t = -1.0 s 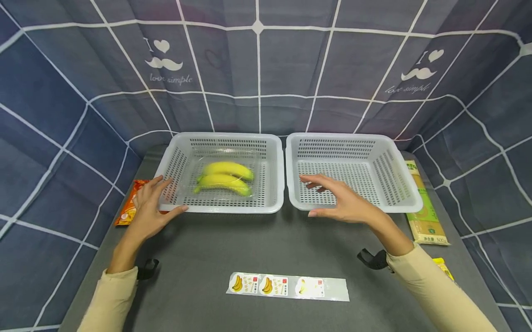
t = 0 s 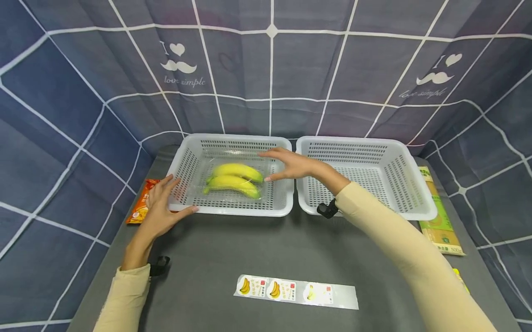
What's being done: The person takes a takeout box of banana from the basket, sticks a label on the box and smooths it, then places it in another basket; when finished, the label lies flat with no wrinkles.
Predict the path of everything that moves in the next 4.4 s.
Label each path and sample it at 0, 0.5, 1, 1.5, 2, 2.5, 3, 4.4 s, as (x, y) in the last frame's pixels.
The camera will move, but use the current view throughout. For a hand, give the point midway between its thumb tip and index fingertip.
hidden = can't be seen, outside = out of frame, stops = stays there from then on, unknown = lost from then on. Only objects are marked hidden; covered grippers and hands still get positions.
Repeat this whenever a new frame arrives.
clear plastic takeout box of bananas: (234, 177) (234, 177) (233, 176) (237, 173) (237, 173) (241, 166) (248, 164) (283, 233)
right hand: (260, 167) (251, 164) (250, 162) (253, 156) (253, 155) (261, 147) (275, 144) (320, 211)

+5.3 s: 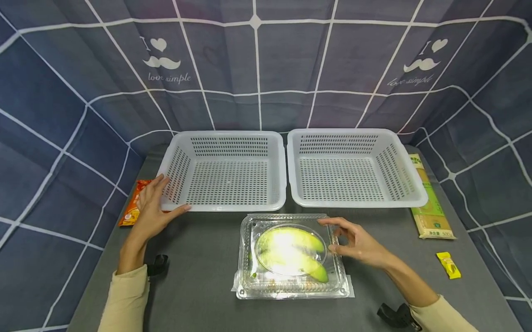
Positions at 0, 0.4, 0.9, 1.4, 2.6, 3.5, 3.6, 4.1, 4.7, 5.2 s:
white backing strip of banana labels: (293, 285) (293, 285) (293, 285) (293, 285) (293, 285) (293, 285) (292, 285) (279, 283) (273, 290) (271, 300)
banana label sticker: (314, 287) (314, 287) (314, 287) (314, 287) (314, 287) (314, 287) (315, 288) (307, 288) (296, 288) (292, 298)
left hand: (174, 193) (174, 193) (174, 194) (174, 194) (204, 232) (241, 273) (241, 274) (232, 278) (229, 294) (226, 303)

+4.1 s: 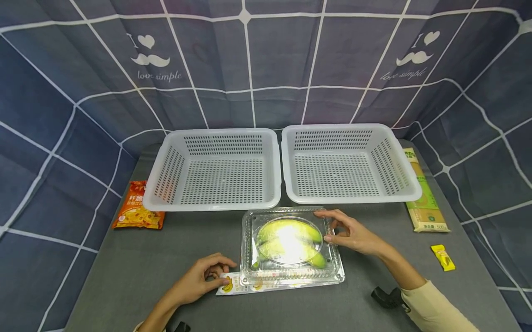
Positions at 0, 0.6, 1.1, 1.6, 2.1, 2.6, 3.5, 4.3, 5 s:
white backing strip of banana labels: (277, 281) (271, 289) (269, 299) (273, 288) (280, 257) (288, 242) (286, 228) (295, 215) (302, 202)
banana label sticker: (305, 285) (294, 286) (290, 296) (292, 296) (300, 275) (305, 259) (299, 250) (302, 227) (307, 209)
left hand: (229, 278) (226, 294) (224, 304) (235, 274) (241, 234) (252, 215) (259, 186) (269, 205) (289, 220)
right hand: (320, 228) (322, 233) (323, 232) (323, 236) (328, 237) (321, 244) (293, 236) (299, 214) (303, 204)

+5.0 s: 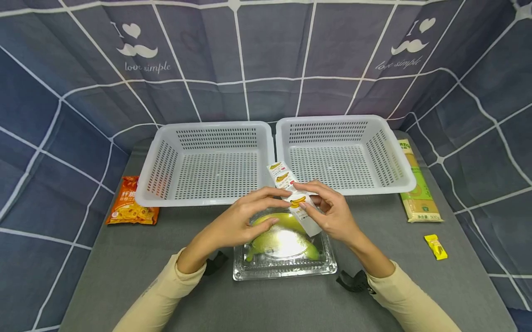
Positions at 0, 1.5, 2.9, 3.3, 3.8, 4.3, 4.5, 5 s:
white backing strip of banana labels: (295, 196) (297, 188) (309, 189) stops
banana label sticker: (300, 203) (302, 201) (285, 232) stops
left hand: (282, 215) (284, 208) (266, 230) (272, 234) (271, 236) (272, 237) (274, 239) (276, 244)
right hand: (297, 198) (300, 192) (316, 189) stops

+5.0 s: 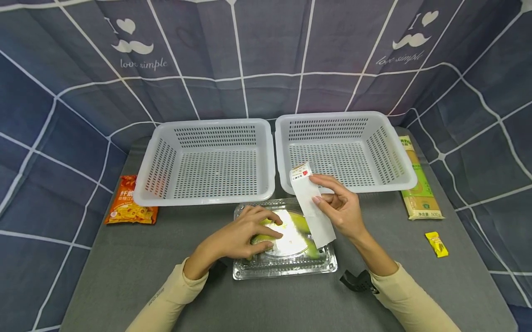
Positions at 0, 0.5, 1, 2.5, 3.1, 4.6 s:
white backing strip of banana labels: (307, 191) (304, 201) (295, 240) (261, 248) (251, 291) (252, 278)
left hand: (276, 243) (268, 237) (262, 242) (225, 257) (215, 290) (222, 285)
right hand: (314, 191) (309, 199) (298, 236) (318, 230) (316, 233) (314, 234)

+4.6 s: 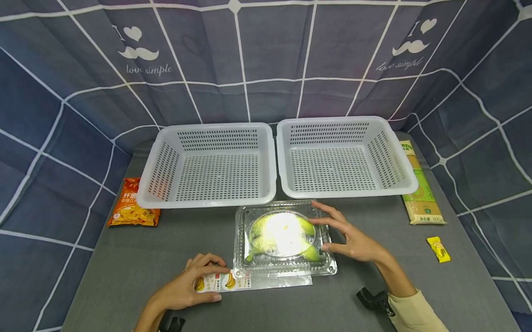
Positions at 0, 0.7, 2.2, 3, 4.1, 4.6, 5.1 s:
clear plastic takeout box of bananas: (283, 237) (283, 237) (284, 238) (284, 238) (281, 248) (281, 253) (287, 197)
banana label sticker: (285, 232) (285, 232) (284, 236) (283, 237) (281, 248) (279, 250) (289, 194)
left hand: (223, 287) (226, 259) (242, 254) (243, 257) (235, 267) (225, 267) (228, 214)
right hand: (315, 237) (316, 237) (382, 186) (388, 177) unknown

